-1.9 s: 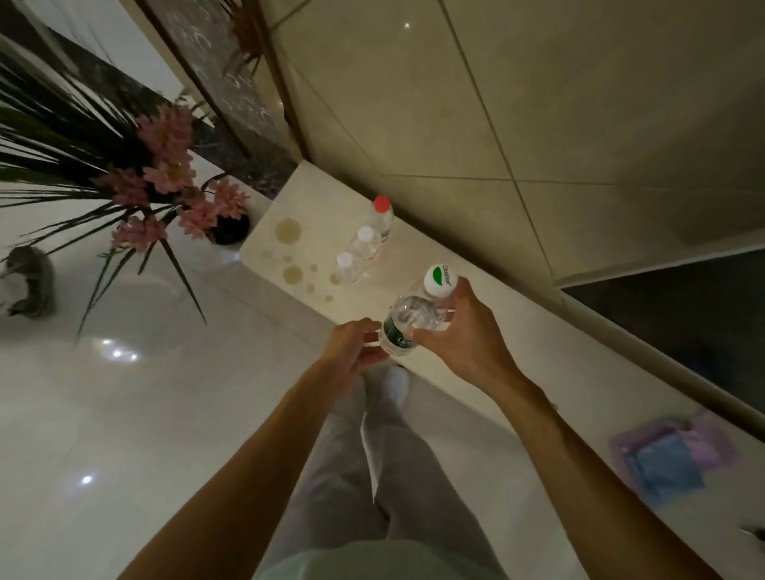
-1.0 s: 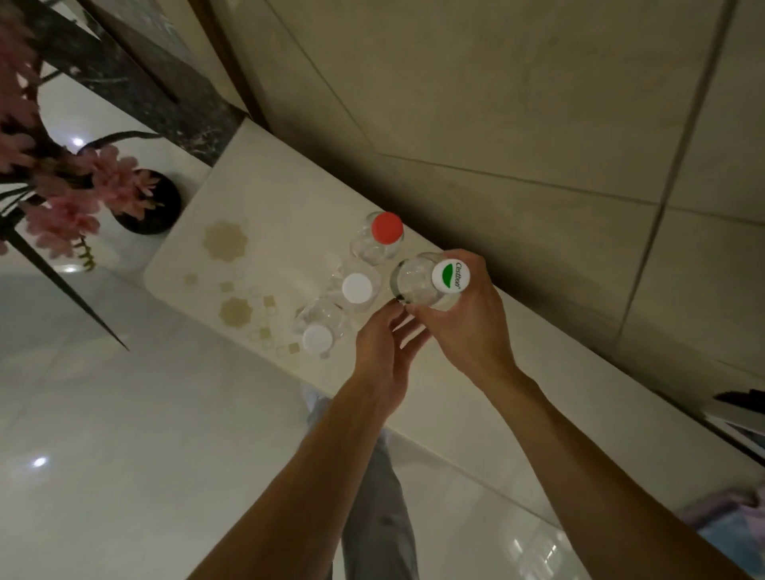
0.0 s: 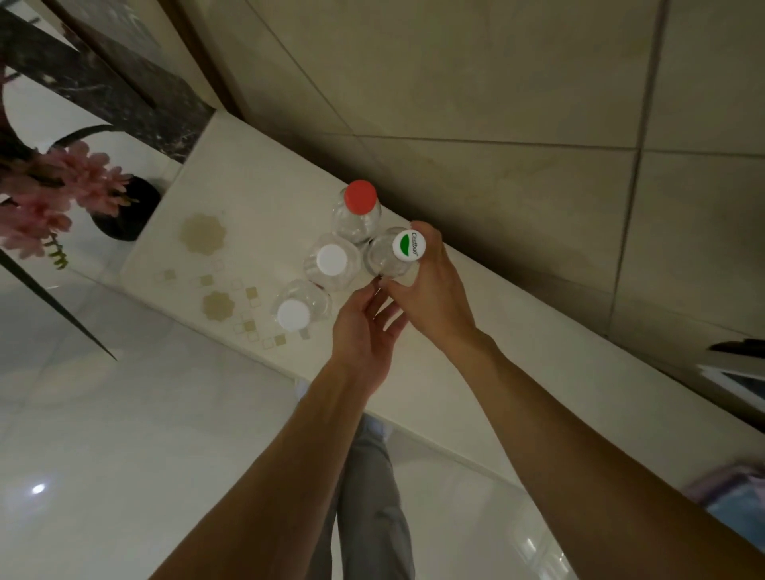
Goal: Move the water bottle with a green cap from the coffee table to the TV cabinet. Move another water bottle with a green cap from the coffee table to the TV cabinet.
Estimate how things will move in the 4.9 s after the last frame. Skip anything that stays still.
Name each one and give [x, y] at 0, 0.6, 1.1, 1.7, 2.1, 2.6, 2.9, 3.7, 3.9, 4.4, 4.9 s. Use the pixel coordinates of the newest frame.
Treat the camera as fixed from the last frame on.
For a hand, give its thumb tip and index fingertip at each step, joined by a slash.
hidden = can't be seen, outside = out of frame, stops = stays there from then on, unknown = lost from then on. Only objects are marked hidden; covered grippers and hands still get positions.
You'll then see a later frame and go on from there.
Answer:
left hand: [377, 288]/[390, 279] [428, 393]/[428, 401] outside unknown
right hand: [377, 276]/[411, 226] [515, 333]/[503, 314] outside/[592, 558] unknown

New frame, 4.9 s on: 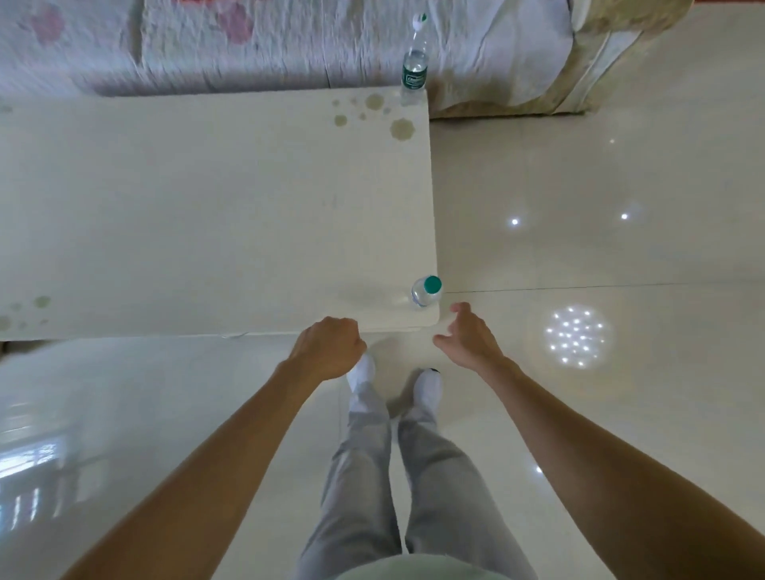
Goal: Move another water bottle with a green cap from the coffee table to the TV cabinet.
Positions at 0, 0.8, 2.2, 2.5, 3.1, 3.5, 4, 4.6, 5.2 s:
water bottle with blue label and green cap: [426, 291] [430, 288] [493, 468] outside outside outside outside hidden hidden
left hand: [354, 335]/[350, 342] [340, 309]/[344, 317] [416, 449]/[435, 449] outside outside outside outside outside outside
right hand: [436, 337]/[453, 312] [410, 292]/[441, 284] [446, 527]/[542, 483] outside outside unknown

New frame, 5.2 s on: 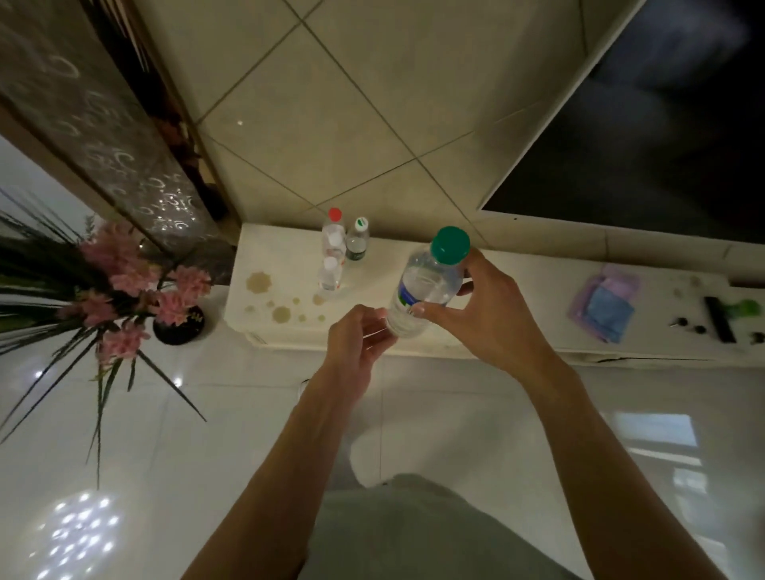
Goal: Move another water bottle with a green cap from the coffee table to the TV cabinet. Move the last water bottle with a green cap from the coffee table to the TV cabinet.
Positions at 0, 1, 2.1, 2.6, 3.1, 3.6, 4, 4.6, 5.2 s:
water bottle with blue label and green cap: [424, 282] [381, 253] [357, 252] [356, 250] [356, 250] [356, 250] [356, 250] hidden hidden
left hand: [379, 318]/[385, 319] [362, 282]/[364, 282] [355, 279]/[351, 277] [372, 268]/[380, 265] [412, 237]/[406, 244] [536, 346]/[523, 345] outside outside unknown
right hand: [409, 305]/[439, 251] [370, 259]/[384, 239] [351, 263]/[365, 246] [400, 244]/[401, 238] [468, 262]/[464, 264] [576, 399]/[568, 395] outside outside unknown

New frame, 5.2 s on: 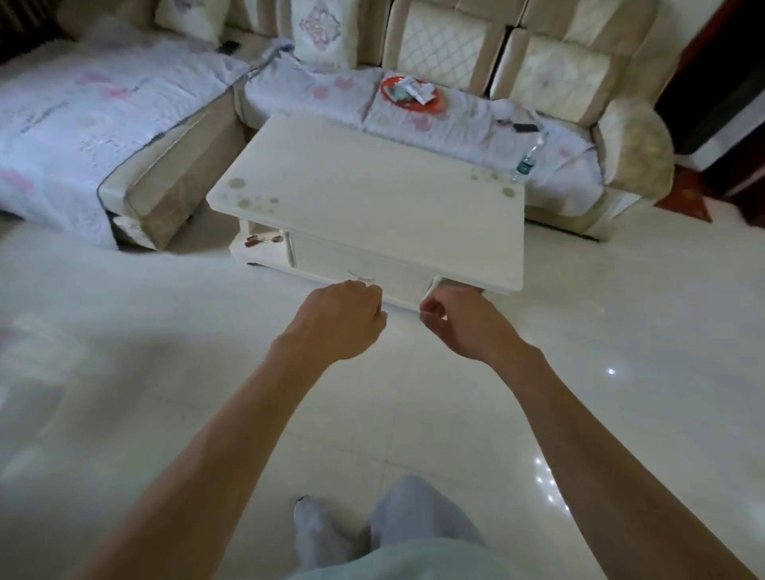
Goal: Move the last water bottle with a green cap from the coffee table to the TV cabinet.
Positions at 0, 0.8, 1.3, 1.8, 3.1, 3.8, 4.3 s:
left hand: [385, 300]/[374, 301] [618, 265]/[597, 267] [681, 240]/[659, 241] [709, 191]/[690, 193] [700, 140]/[683, 146] [600, 109]/[591, 120] [567, 135]/[563, 143]
right hand: [423, 311]/[426, 316] [678, 293]/[671, 296] [734, 264]/[724, 269] [757, 206]/[748, 211] [734, 142]/[726, 147] [632, 108]/[628, 113] [581, 135]/[571, 133]

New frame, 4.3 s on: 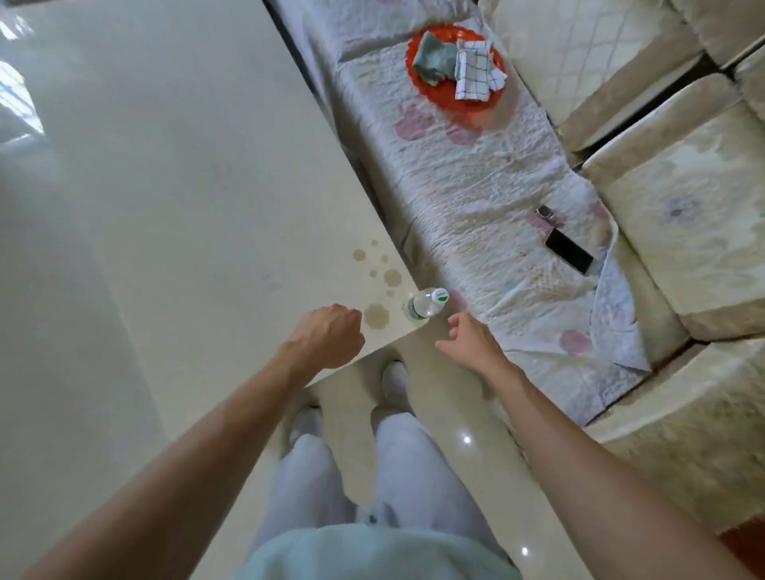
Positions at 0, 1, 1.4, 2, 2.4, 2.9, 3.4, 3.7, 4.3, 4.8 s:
water bottle with green label and white-green cap: [426, 304] [423, 298] [400, 315] outside outside outside outside hidden hidden hidden
left hand: [353, 323]/[346, 329] [378, 313]/[381, 315] [343, 388]/[352, 387] outside outside outside outside outside unknown
right hand: [439, 343]/[452, 321] [419, 307]/[425, 281] [398, 335]/[399, 296] outside outside outside unknown

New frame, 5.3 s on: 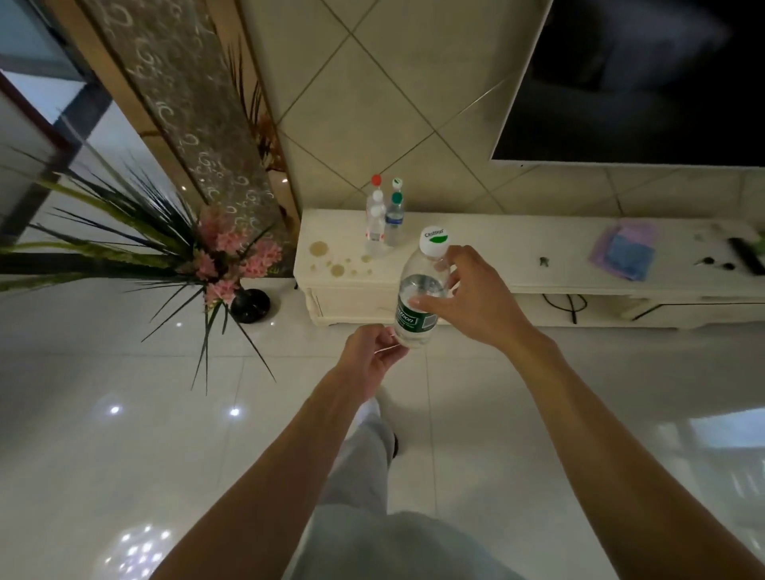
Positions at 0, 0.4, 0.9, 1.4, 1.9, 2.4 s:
water bottle with green label and white-green cap: [422, 288] [431, 203] [411, 197] [402, 226] [399, 237] [395, 227]
left hand: [387, 347]/[394, 336] [396, 238]/[401, 242] [395, 227]/[398, 224] [391, 245]/[392, 242] [388, 252]/[389, 252] [388, 250]/[390, 246]
right hand: [410, 298]/[435, 261] [419, 196]/[440, 170] [404, 188]/[414, 172] [396, 222]/[403, 207] [393, 235]/[401, 219] [391, 236]/[401, 219]

